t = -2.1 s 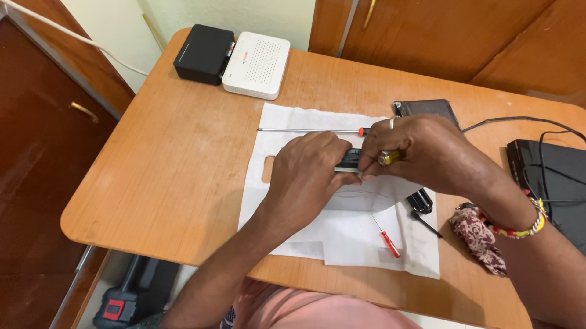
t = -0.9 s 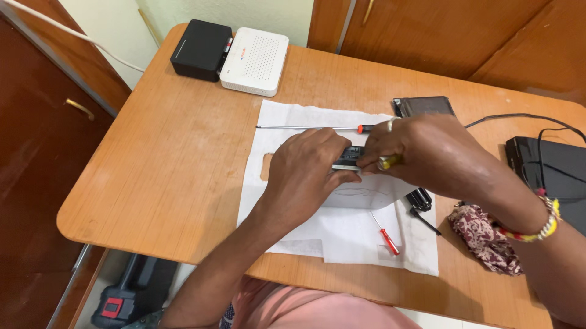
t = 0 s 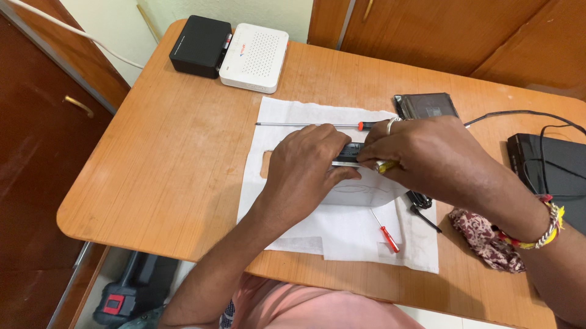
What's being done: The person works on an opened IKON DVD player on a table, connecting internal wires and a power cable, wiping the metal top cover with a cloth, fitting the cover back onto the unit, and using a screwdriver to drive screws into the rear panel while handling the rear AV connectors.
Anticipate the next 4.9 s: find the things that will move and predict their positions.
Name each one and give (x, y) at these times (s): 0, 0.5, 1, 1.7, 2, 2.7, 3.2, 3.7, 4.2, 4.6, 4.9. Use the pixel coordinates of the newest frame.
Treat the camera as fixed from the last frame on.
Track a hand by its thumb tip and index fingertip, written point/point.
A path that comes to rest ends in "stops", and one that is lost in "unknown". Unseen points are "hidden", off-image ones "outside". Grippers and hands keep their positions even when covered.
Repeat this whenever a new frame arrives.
yellow-handled screwdriver: (385, 166) (380, 166) (434, 125) (408, 117) (408, 119) (398, 121) (395, 126) (393, 126) (386, 124) (385, 120) (380, 127)
left hand: (355, 178)/(340, 150) (356, 177)/(341, 150) (361, 174)/(355, 146) (361, 171)/(362, 147) stops
right hand: (380, 168)/(364, 157) (373, 170)/(368, 156) (420, 138)/(412, 107) (408, 120)/(422, 70) (406, 124)/(424, 74) (394, 127)/(415, 82) (385, 129)/(409, 87) (383, 140)/(399, 119) (393, 140)/(391, 104) (395, 122)/(404, 100) (392, 136)/(394, 110)

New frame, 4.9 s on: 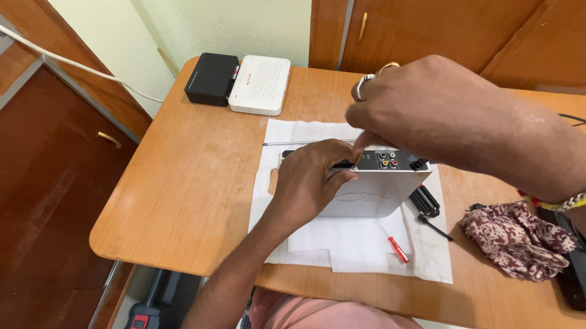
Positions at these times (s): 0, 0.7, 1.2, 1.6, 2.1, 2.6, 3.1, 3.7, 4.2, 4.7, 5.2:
right hand: (375, 146)/(375, 122) (375, 142)/(367, 132) (375, 143)/(359, 125) (377, 137)/(363, 127) (388, 140)/(374, 129) (384, 139)/(372, 127) (387, 146)/(360, 134) (387, 156)/(370, 145) (380, 147)/(378, 137) (361, 149)/(348, 126) (362, 157)/(347, 129)

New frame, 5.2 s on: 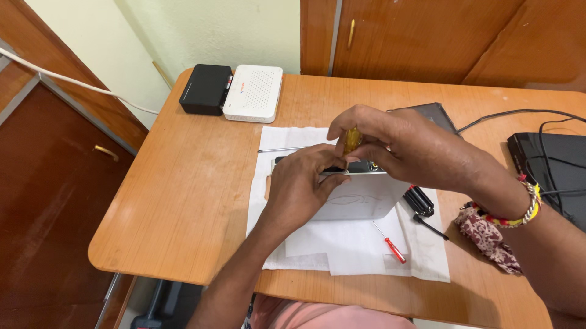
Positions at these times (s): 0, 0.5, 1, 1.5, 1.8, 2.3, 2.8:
yellow-handled screwdriver: (352, 143) (360, 141) (470, 156) (394, 160) (389, 159) (388, 157) (387, 154)
silver DVD player: (343, 188) (344, 190) (348, 183) (363, 188) (352, 186) (344, 187) (346, 186)
left hand: (347, 180)/(344, 166) (347, 179)/(343, 164) (346, 167)/(341, 159) (354, 190)/(352, 177) (327, 191)/(323, 165) (306, 194)/(299, 159) (301, 196)/(300, 162)
right hand: (352, 159)/(336, 133) (357, 152)/(344, 120) (459, 163)/(459, 161) (400, 161)/(392, 158) (394, 161)/(389, 160) (386, 163)/(380, 157) (384, 159)/(384, 153)

